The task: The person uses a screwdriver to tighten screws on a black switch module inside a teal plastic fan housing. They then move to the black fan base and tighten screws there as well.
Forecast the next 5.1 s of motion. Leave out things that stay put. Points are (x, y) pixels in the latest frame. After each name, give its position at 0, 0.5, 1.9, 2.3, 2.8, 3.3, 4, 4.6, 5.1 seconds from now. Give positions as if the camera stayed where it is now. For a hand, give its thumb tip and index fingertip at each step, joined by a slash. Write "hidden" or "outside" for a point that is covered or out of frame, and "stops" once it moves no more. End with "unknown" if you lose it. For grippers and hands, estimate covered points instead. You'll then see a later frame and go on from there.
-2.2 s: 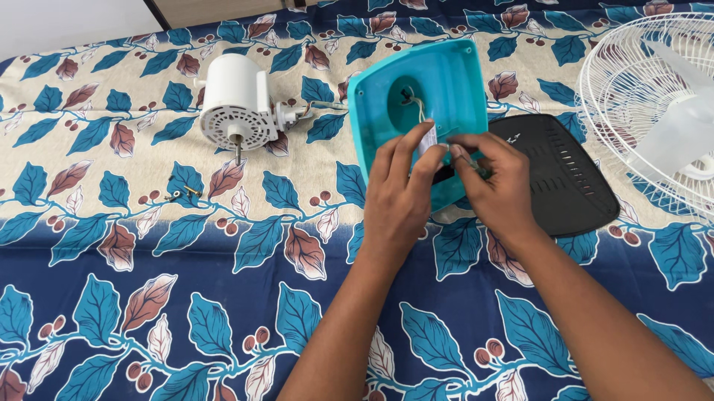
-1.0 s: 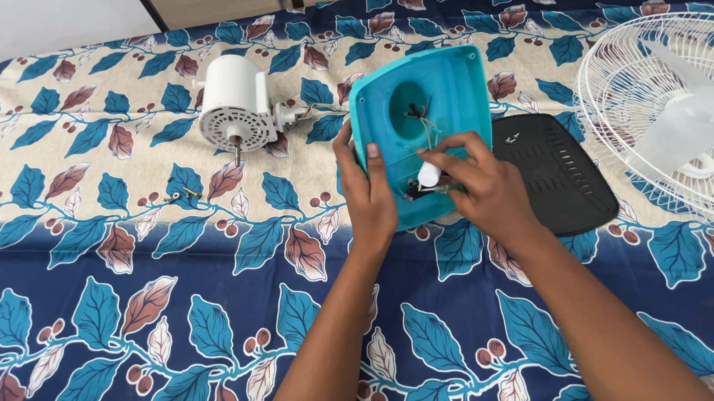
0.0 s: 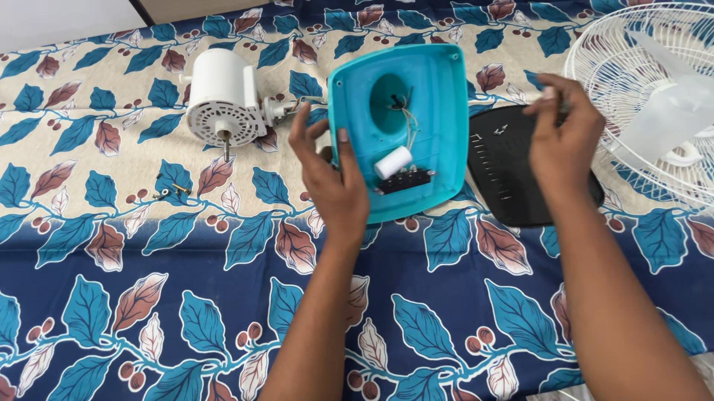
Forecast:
teal plastic fan housing: (399, 131) (361, 109) stops
small green-handled screwdriver: (538, 95) (522, 115) (514, 127) (511, 135) (509, 134) (516, 133) (513, 132) (512, 135) (509, 136)
left hand: (342, 130)/(307, 104) (507, 200)/(507, 193) (488, 142)/(483, 136) (484, 130)/(483, 126) (456, 141)/(462, 121) (485, 145)/(489, 127) (489, 141)/(500, 125) (484, 132)/(491, 116) (450, 128)/(454, 110)
right hand: (544, 95)/(534, 85) (518, 129)/(516, 111) (507, 136)/(509, 130) (502, 137)/(505, 128) (501, 138)/(504, 130) (507, 139)/(508, 127) (502, 140)/(508, 131) (503, 140)/(509, 132) (500, 143)/(502, 133)

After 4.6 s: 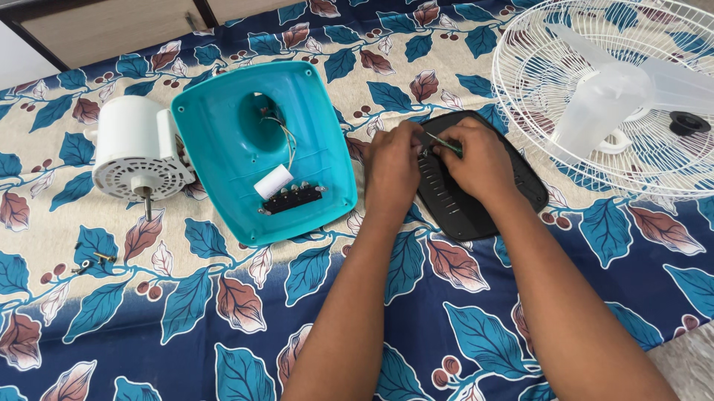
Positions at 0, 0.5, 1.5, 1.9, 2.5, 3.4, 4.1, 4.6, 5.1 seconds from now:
left hand: (415, 146)/(418, 130) (381, 146)/(381, 127) (428, 156)/(422, 147) (426, 152)/(418, 143) (420, 155)/(417, 149) (417, 140)/(416, 134) (411, 160)/(414, 157) (404, 145)/(403, 132) (408, 159)/(409, 156)
right hand: (437, 151)/(442, 142) (434, 154)/(435, 143) (439, 152)/(440, 141) (436, 154)/(435, 144) (436, 155)/(432, 141) (436, 140)/(439, 137) stops

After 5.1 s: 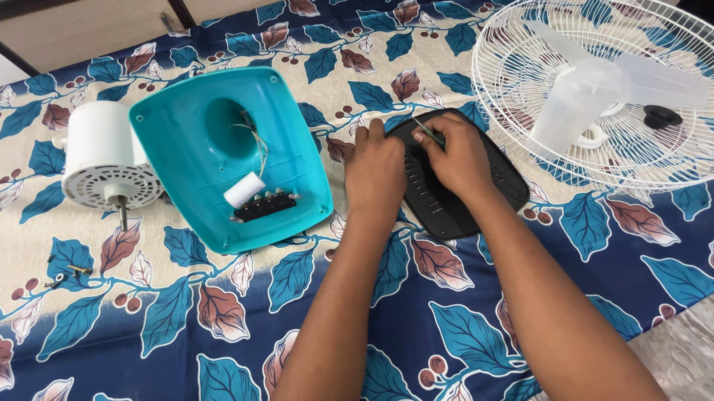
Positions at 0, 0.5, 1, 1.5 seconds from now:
small green-handled screwdriver: (431, 133) (404, 145) (394, 153) (409, 141)
left hand: (390, 161)/(391, 158) (366, 143)/(362, 138) (366, 140)/(365, 134) (382, 165)/(374, 130)
right hand: (418, 137)/(421, 133) (393, 151)/(394, 142) (389, 160)/(386, 149) (396, 145)/(393, 136)

